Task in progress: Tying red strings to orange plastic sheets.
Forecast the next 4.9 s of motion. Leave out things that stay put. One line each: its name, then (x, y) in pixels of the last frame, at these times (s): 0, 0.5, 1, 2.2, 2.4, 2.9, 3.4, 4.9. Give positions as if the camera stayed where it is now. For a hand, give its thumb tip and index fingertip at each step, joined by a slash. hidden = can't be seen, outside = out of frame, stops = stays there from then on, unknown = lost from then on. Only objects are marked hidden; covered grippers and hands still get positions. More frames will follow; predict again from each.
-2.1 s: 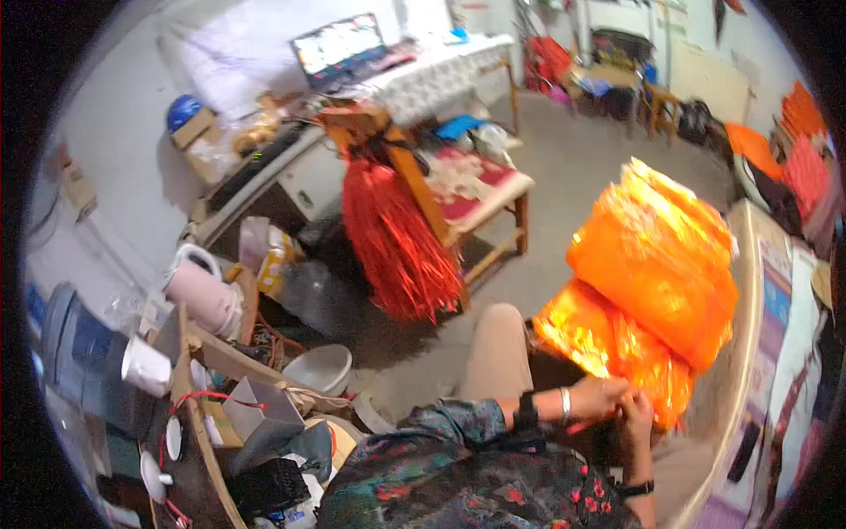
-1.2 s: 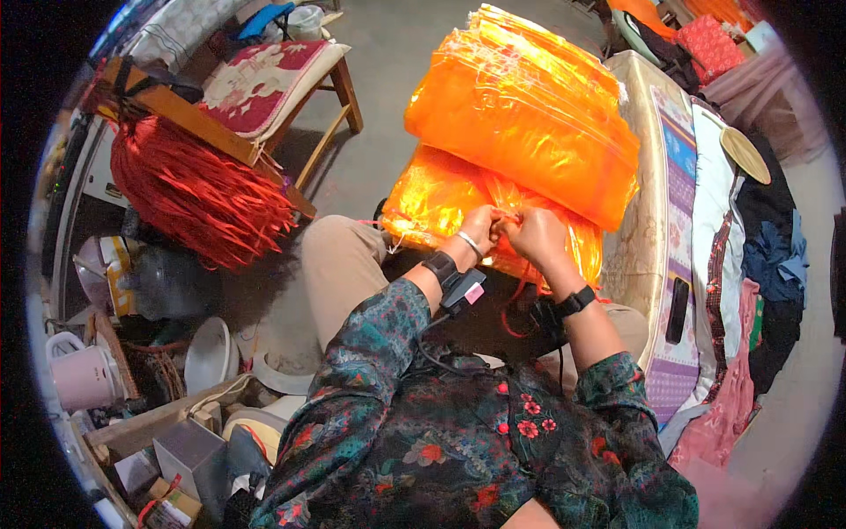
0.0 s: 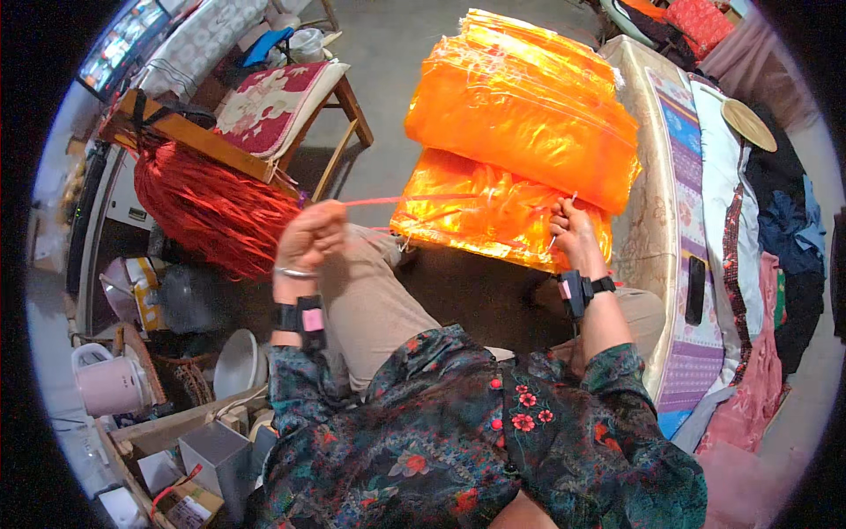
red plastic string: (390, 200) (412, 198) (410, 196) hidden hidden (328, 223) (367, 242) (416, 283)
long metal needle: (572, 200) (544, 213) hidden hidden hidden hidden hidden (514, 267)
left hand: (329, 207)/(333, 216) (489, 216)/(473, 205) (483, 208)/(474, 203) (267, 202)/(266, 193) (248, 203)/(248, 202) (414, 241)/(407, 240) (453, 249)/(477, 261) (511, 259)/(516, 262)
right hand: (566, 197)/(560, 200) (564, 220)/(556, 213) (526, 209)/(539, 205) (590, 258)/(586, 254) (576, 265)/(572, 265) (495, 264)/(487, 265) (471, 300)/(461, 300) (511, 281)/(501, 276)

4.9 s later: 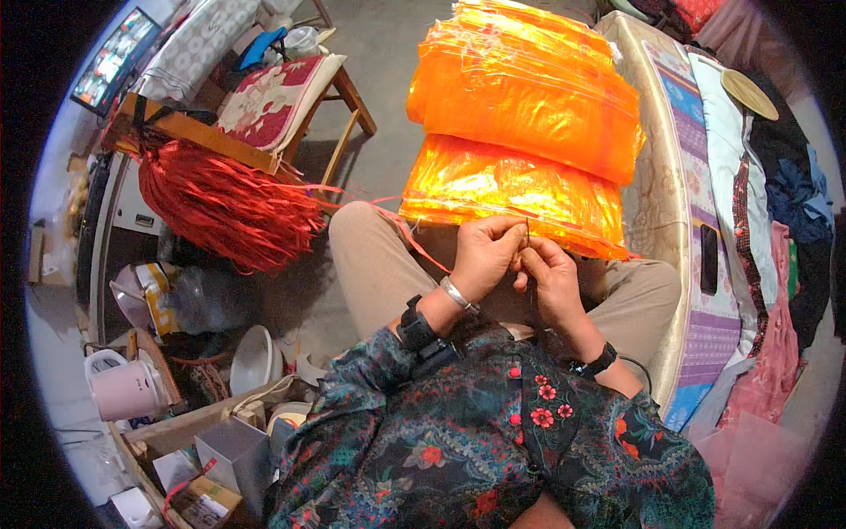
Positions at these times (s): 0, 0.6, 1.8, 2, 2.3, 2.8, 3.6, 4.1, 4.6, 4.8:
red plastic string: (430, 257) (413, 243) (562, 355) (569, 368) (566, 378) (594, 395) (603, 398) (610, 399) (634, 419) (628, 376)
left hand: (524, 227)/(530, 229) (519, 222)/(525, 224) (520, 230)/(519, 226) (532, 243)/(529, 243) (544, 260)/(539, 257) (542, 267)/(540, 266) (549, 273)/(547, 273) (551, 275)/(549, 278) (536, 274)/(537, 277) (505, 263)/(508, 256)
right hand: (525, 250)/(515, 246) (534, 255)/(525, 244) (778, 421)/(756, 432) (768, 473)/(774, 456) (740, 483)/(770, 483) unknown

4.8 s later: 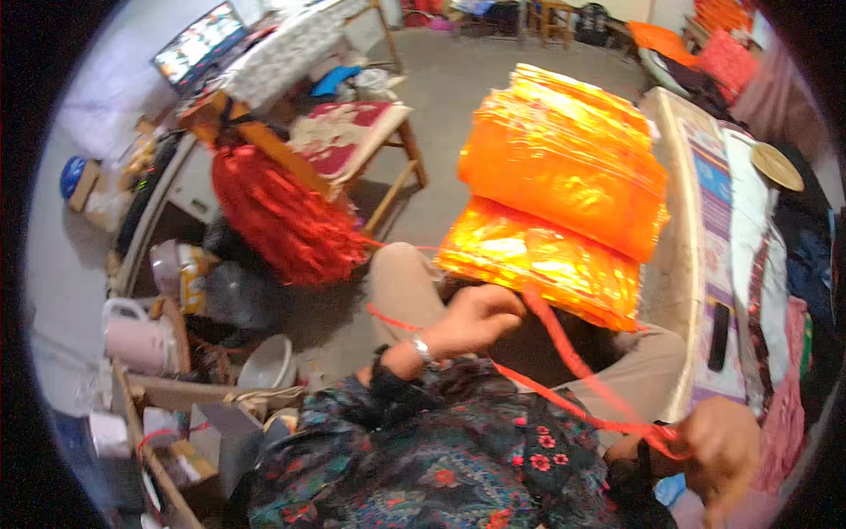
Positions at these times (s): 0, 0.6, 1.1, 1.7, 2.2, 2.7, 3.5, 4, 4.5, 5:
orange plastic mesh sheet: (562, 179) (562, 185) (563, 217) (553, 265) (557, 263) (563, 259) (558, 254) (554, 248) (534, 243) (521, 238)
red plastic string: (601, 423) (637, 353) (644, 356) (654, 291) (621, 347) hidden hidden hidden hidden hidden
long metal needle: hidden (650, 333) (669, 331) (650, 316) (632, 304) (621, 290) (580, 268) (600, 290) (565, 264) (542, 245)
left hand: (513, 318)/(516, 313) (574, 193)/(576, 185) (548, 291)/(551, 284) (489, 269)/(478, 269) (523, 295)/(525, 291) (606, 292)/(598, 295) (605, 287)/(603, 284) (560, 284)/(561, 281) (530, 274)/(532, 264) (507, 256)/(509, 244)
right hand: (729, 506)/(734, 487) (658, 351)/(654, 350) (669, 350)/(665, 348) (629, 320)/(633, 308) (633, 319)/(639, 322) (619, 310)/(622, 312) (609, 285)/(602, 268) (622, 301)/(613, 291) (595, 275)/(581, 264) (573, 258)/(555, 247)

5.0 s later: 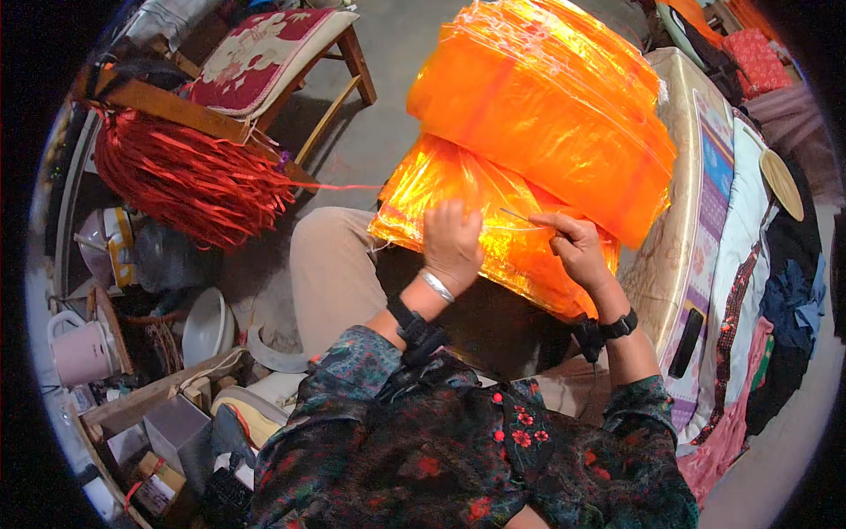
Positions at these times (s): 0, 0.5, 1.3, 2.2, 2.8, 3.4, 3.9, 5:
orange plastic mesh sheet: (496, 222) (486, 204) (488, 211) (502, 212) (488, 211) (505, 207) (503, 203) (514, 202)
long metal needle: (518, 216) (508, 215) (494, 214) (509, 199) (513, 199) (516, 199) (521, 229) hidden
left hand: (471, 227)/(476, 213) (521, 238)/(519, 226) (448, 220)/(453, 202) (484, 237)/(490, 222) (514, 229)/(520, 217) (553, 232)/(534, 230) (501, 230)/(507, 221) (514, 222)/(514, 225)
right hand: (555, 240)/(536, 222) (527, 212)/(515, 203) (528, 219)/(527, 225) (547, 203)/(528, 201) (533, 222)/(515, 207) (558, 198)/(543, 193) (538, 216)/(535, 214) (564, 189)/(567, 186)

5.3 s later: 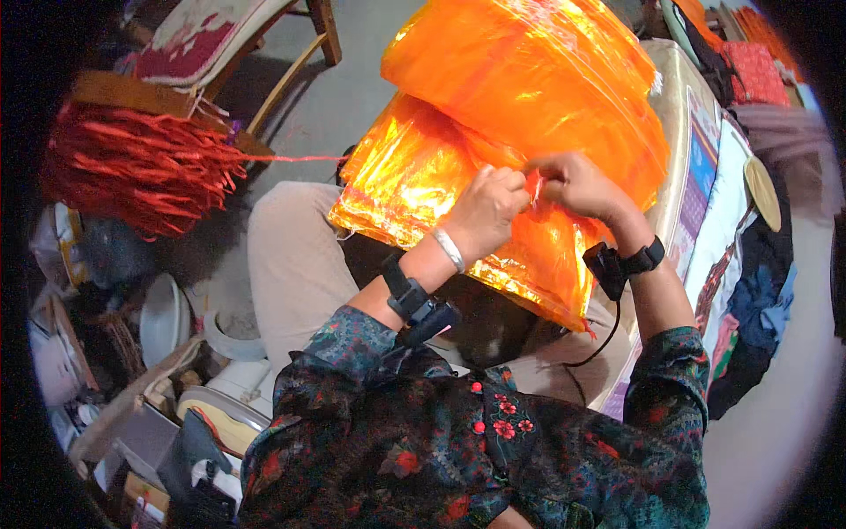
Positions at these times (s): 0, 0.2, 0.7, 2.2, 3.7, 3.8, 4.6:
orange plastic mesh sheet: (482, 179) (490, 193) (506, 215) (551, 269) (521, 255) stops
red plastic string: hidden hidden (533, 206) (618, 281) (459, 360) (459, 361) (467, 373)
left hand: (512, 208)/(515, 208) (530, 199)/(533, 198) (511, 195)/(505, 186) (568, 276)/(548, 289) (520, 316)/(515, 333) (518, 314)/(515, 332) (513, 351)/(537, 333)
right hand: (543, 188)/(529, 180) (548, 157)/(530, 133) (505, 202)/(498, 208) (656, 325)/(659, 320) (535, 310)/(531, 305) (537, 312)/(533, 306) (503, 325)/(507, 318)

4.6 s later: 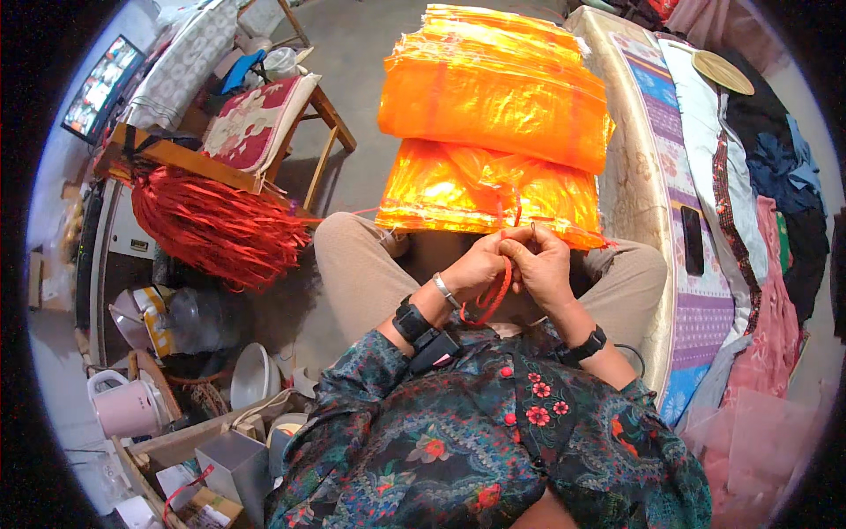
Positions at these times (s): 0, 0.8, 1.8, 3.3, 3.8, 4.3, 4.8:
orange plastic mesh sheet: (492, 189) (472, 192) (474, 193) (473, 192) (472, 195) (471, 198) (484, 191)
red plastic string: (497, 296) (468, 293) (503, 268) (491, 273) (489, 270) (484, 284) (540, 268)
left hand: (523, 261)/(538, 242) (505, 229)/(510, 246) (505, 262)/(491, 246) (490, 253)/(477, 249) (491, 245)/(486, 249) (494, 252)/(488, 266) (469, 204)/(471, 212)
right hand: (505, 243)/(508, 239) (519, 219)/(521, 219) (495, 239)/(500, 245) (499, 242)/(498, 242) (497, 244)/(496, 244) (500, 253)/(500, 256) (573, 206)/(578, 202)

